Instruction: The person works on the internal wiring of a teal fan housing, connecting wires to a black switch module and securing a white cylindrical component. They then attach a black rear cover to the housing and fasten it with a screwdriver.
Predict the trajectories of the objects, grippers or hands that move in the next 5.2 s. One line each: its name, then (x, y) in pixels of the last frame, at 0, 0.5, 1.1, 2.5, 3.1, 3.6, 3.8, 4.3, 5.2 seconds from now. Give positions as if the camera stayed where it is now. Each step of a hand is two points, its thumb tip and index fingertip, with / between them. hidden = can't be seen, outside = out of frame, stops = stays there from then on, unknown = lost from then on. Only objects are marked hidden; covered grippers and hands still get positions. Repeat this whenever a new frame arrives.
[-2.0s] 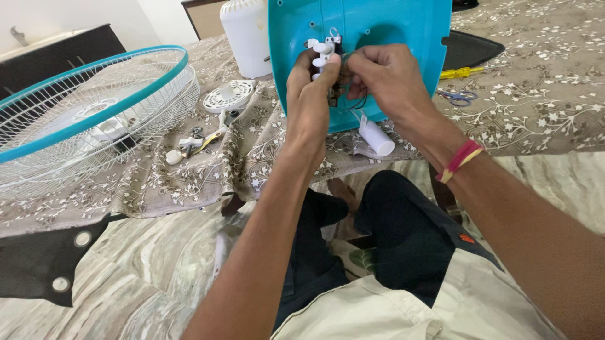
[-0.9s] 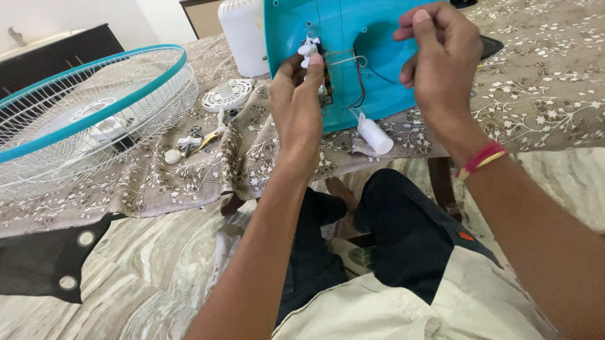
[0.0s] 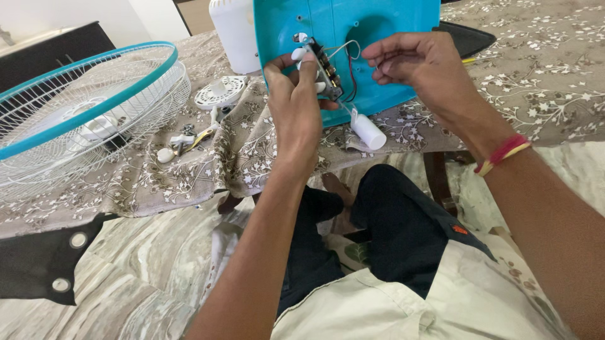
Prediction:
thin dark green wire: (367, 59) (359, 25) hidden (333, 49) (333, 58) hidden hidden hidden hidden
left hand: (308, 54)/(297, 59) (310, 51)/(303, 55) (314, 65)/(304, 59) (315, 62)/(302, 59) (313, 64)/(305, 61) (324, 66)/(305, 60) stops
right hand: (385, 68)/(371, 56) (381, 11)/(374, 6) (344, 61)/(345, 52) (347, 72)/(357, 49) (344, 59)/(336, 50) (342, 70)/(338, 65) stops

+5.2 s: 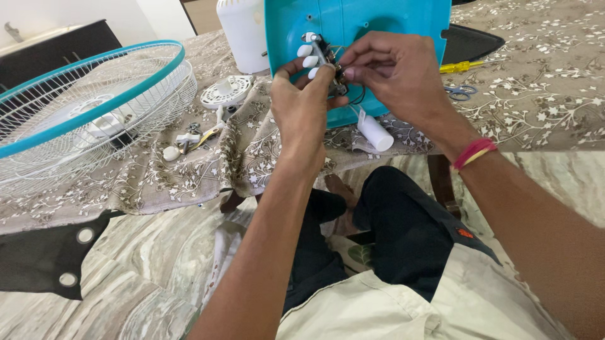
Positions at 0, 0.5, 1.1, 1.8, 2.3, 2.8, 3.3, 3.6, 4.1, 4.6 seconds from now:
black switch module with white buttons: (324, 61) (321, 64) (318, 62) (325, 63) (337, 74) (340, 54) (322, 56) (316, 54) stops
left hand: (331, 67)/(311, 61) (339, 72)/(324, 70) (326, 66)/(315, 59) (338, 76)/(307, 61) (324, 105)/(326, 40) (341, 75)/(312, 41) (316, 67)/(304, 70) (309, 66)/(302, 71) (311, 68)/(304, 74) (311, 73)/(302, 74)
right hand: (346, 73)/(343, 61) (344, 72)/(356, 52) (338, 78)/(347, 58) (348, 75)/(361, 59) (355, 74)/(365, 54) (380, 58)/(358, 50) (331, 49)/(334, 43) (328, 53)/(332, 38) (328, 52)/(332, 49) (327, 48)/(329, 46)

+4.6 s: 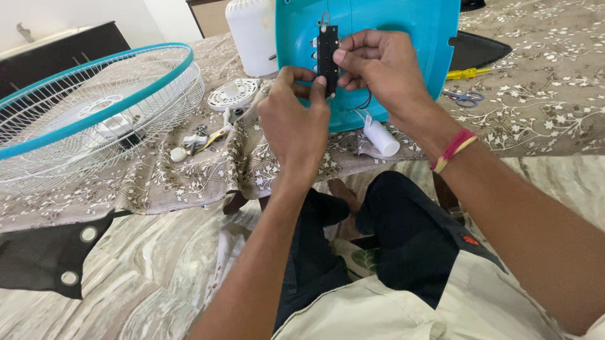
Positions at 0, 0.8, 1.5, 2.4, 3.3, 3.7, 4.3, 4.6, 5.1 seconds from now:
left hand: (319, 79)/(310, 80) (326, 87)/(315, 82) (321, 87)/(319, 82) (330, 90)/(318, 73) stops
right hand: (336, 55)/(338, 53) (330, 58)/(332, 56) (337, 48)/(338, 41) (324, 49)/(315, 12) (322, 47)/(319, 13) (330, 41)/(312, 15) (323, 37)/(321, 16) (318, 38)/(318, 13) (329, 20)/(318, 22)

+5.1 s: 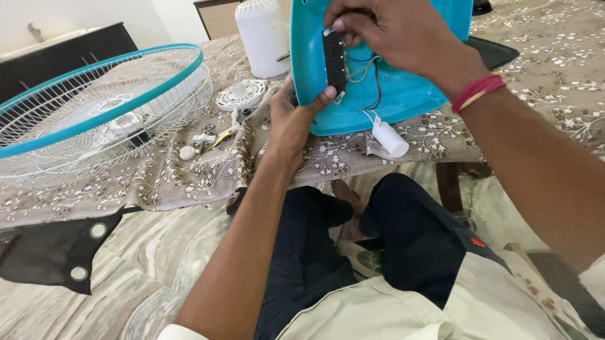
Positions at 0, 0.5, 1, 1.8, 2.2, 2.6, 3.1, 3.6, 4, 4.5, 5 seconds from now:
small metal screw: hidden hidden hidden hidden hidden hidden hidden hidden hidden (281, 78) (340, 60)
left hand: (335, 91)/(326, 74) (336, 90)/(326, 75) (341, 92)/(327, 77) (340, 97)/(329, 79) (323, 82)/(324, 80) (324, 90)/(327, 77) (286, 75)/(287, 74) (201, 116)/(205, 110) (226, 148)/(221, 147) (287, 83)/(274, 81) (335, 62)/(335, 58)
right hand: (340, 21)/(329, 23) (342, 23)/(337, 14) (344, 15)/(338, 14) (350, 59)/(349, 34) (354, 50)/(353, 23) (369, 74)/(365, 63) (365, 93)/(363, 103) (381, 78)/(371, 104) (377, 84)/(369, 106) (375, 86)/(380, 71) (348, 62)/(342, 50)

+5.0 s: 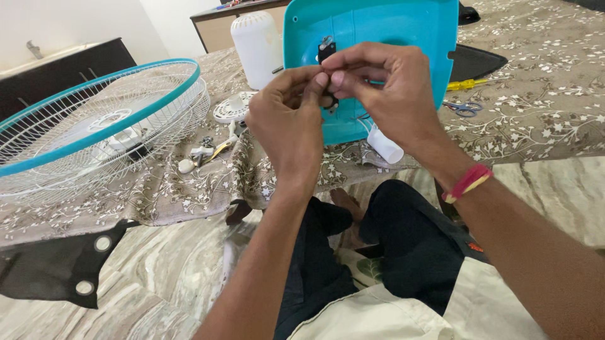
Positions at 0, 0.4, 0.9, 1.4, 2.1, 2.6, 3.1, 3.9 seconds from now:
small metal screw: (326, 72) (332, 59) (323, 41) (316, 46) (313, 49) hidden hidden hidden
left hand: (321, 73)/(321, 70) (320, 73)/(315, 58) (336, 84)/(280, 52) (334, 82)/(293, 75) (339, 88)/(299, 73) stops
right hand: (334, 73)/(327, 62) (339, 62)/(345, 46) (332, 41)/(338, 21) (326, 41)/(328, 25) (322, 42)/(326, 24) (323, 40)/(327, 27) (317, 40)/(328, 42) (315, 38)/(332, 47)

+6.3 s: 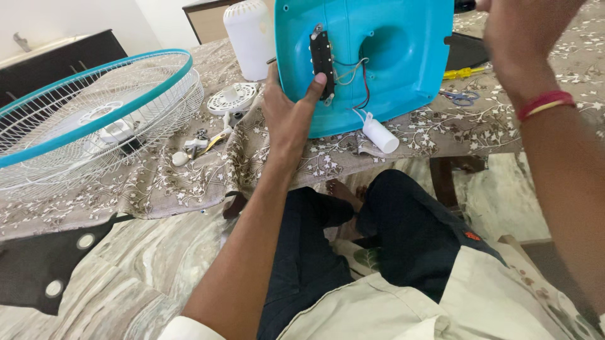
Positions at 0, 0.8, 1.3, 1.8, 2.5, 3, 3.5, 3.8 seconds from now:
yellow screwdriver: (461, 73) outside (324, 185) (324, 185) (361, 212) outside (364, 10) (366, 14)
right hand: outside/(490, 4) (533, 14)/(527, 8) (430, 5)/(420, 7) (362, 204)/(349, 206) (357, 207)/(342, 198) outside (378, 5)/outside (377, 8)/(368, 8)

